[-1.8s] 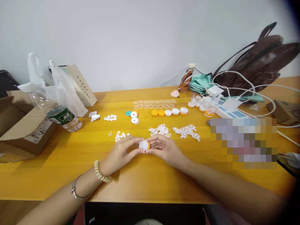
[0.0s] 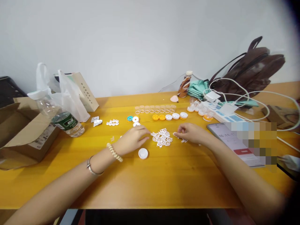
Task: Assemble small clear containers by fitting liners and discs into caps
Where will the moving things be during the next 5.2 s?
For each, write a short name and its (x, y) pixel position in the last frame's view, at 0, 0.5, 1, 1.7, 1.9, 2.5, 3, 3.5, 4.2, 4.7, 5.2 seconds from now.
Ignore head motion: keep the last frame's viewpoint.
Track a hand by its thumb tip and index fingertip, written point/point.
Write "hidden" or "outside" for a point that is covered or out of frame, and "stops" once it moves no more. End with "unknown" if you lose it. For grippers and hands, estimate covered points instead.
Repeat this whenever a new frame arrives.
white perforated plastic holder: hidden hidden (165, 132) (150, 134) (152, 136) (149, 142) (149, 147) (149, 148) (148, 149) (148, 146) (148, 144)
white lattice plastic flap: hidden (156, 135) (148, 132) (143, 143) (143, 142) (140, 137) (145, 145) (146, 147) (145, 148) (146, 144) (146, 143)
left hand: (149, 138)/(152, 135) (155, 136)/(156, 137) (149, 133)/(148, 135) (143, 143)/(144, 143) (142, 143)/(143, 143) (139, 141)/(141, 129) (144, 150)/(147, 141) (145, 152)/(150, 144) (145, 151)/(149, 145) (146, 147)/(147, 143) (146, 145)/(146, 143)
right hand: (174, 133)/(180, 135) (172, 133)/(178, 134) (164, 129)/(166, 131) (151, 136)/(153, 136) (154, 139)/(155, 137) (153, 144)/(155, 144) (151, 150)/(151, 147) (151, 152)/(152, 149) (150, 150)/(150, 150) (150, 148)/(152, 148) (151, 146)/(151, 147)

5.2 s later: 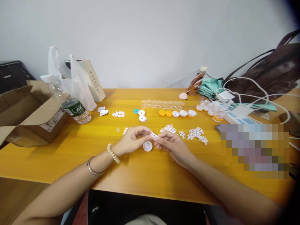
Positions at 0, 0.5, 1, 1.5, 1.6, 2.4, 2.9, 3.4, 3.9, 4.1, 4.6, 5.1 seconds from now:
white lattice plastic flap: (153, 136) (156, 130) (154, 132) (155, 132) (155, 132) hidden hidden hidden hidden hidden hidden hidden
white lattice plastic flap: hidden (143, 129) (145, 128) (145, 130) (145, 130) (152, 137) (152, 136) (152, 135) (152, 136) (152, 135) (153, 134) (149, 136)
left hand: (153, 138)/(153, 136) (142, 128)/(145, 126) (144, 129)/(147, 130) (146, 132)/(148, 129) (146, 131)/(148, 128) (153, 139)/(158, 135) (151, 137)/(155, 134) (152, 138)/(155, 134) (152, 138)/(157, 134) (153, 139)/(157, 133) (155, 137)/(154, 133) (152, 139)/(152, 136)
right hand: (158, 139)/(158, 140) (159, 136)/(160, 130) (158, 137)/(158, 132) (159, 137)/(160, 133) (159, 137)/(160, 133) (156, 141)/(157, 138) (157, 141)/(158, 137) (157, 140)/(158, 137) (158, 137)/(158, 139) (158, 138)/(158, 139) (157, 139)/(158, 140) (153, 144)/(154, 141)

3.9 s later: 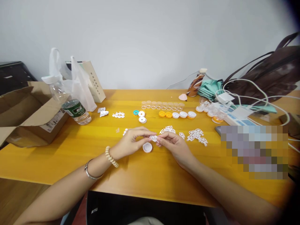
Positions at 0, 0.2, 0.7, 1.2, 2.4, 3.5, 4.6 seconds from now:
orange cap with white liner: (147, 148) (147, 148) (147, 148) (147, 148) (148, 148) (161, 135) (159, 139)
white perforated plastic holder: (154, 138) (154, 138) (154, 138) (151, 139) (148, 146) (158, 131) (157, 136)
small clear container: (143, 106) (143, 106) (143, 106) (143, 106) (143, 106) (143, 98) (157, 133)
left hand: (151, 140)/(157, 135) (153, 140)/(157, 134) (154, 138)/(154, 134) (152, 140)/(152, 138) (149, 147)/(150, 147) (145, 101)/(144, 97) (155, 136)/(156, 127)
right hand: (157, 139)/(157, 140) (157, 139)/(157, 140) (156, 140)/(157, 141) (153, 145)/(154, 143) (148, 153)/(148, 142) (160, 139)/(157, 132) (157, 143)/(154, 136)

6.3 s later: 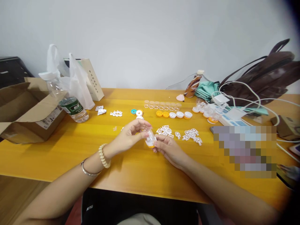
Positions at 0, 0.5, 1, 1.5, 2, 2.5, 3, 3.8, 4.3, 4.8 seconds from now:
left hand: (149, 134)/(150, 126) (146, 137)/(150, 132) (146, 140)/(154, 135) (146, 141)/(152, 129) (144, 140)/(152, 131) (146, 140)/(148, 134) (146, 139)/(153, 135) (148, 140)/(150, 120) (147, 138)/(152, 124) (148, 134)/(150, 115)

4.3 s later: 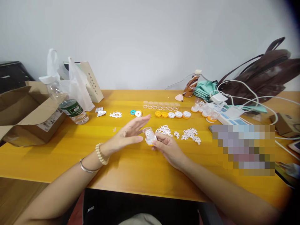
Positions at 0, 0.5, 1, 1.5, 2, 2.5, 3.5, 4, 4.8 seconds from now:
orange cap with white liner: (151, 141) (151, 142) (151, 144) (151, 143) (151, 145) (154, 146) (152, 140) (153, 141) (209, 116)
small clear container: (149, 134) (148, 134) (149, 136) (149, 136) (150, 137) (151, 136) (150, 131) (150, 132) (204, 113)
left hand: (145, 138)/(149, 124) (146, 134)/(148, 116) (144, 134)/(149, 118) (147, 138)/(149, 119) (148, 137)/(150, 124) (150, 142)/(156, 127) (152, 140)/(157, 135) (152, 141)/(158, 136) (158, 162)/(166, 151)
right hand: (150, 142)/(147, 137) (151, 143)/(147, 139) (152, 144)/(147, 139) (151, 144)/(147, 139) (152, 145)/(148, 144) (156, 144)/(152, 147) (155, 141)/(152, 143) (157, 139)/(150, 140) (202, 114)/(207, 111)

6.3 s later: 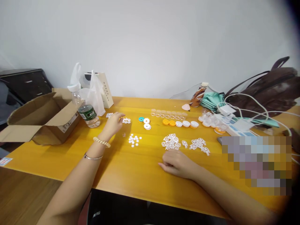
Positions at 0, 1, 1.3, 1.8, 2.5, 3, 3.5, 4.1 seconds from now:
small white disc with stem: hidden (149, 141) (150, 147) stops
teal plastic disc: (141, 119) (141, 119) (141, 119) (142, 119) (150, 133) (151, 147) stops
left hand: (124, 118)/(127, 116) (147, 140)/(149, 140) (151, 148)/(152, 148) (142, 120)/(144, 113) (151, 135)/(154, 125) (150, 145)/(152, 137) (123, 131)/(123, 131) (123, 137)/(122, 136)
right hand: (162, 161)/(170, 167) (170, 149)/(179, 157) (171, 149)/(179, 156) (171, 149)/(180, 157) (171, 150)/(180, 158) (170, 149)/(179, 158) (159, 152)/(159, 149) (156, 149)/(156, 144)

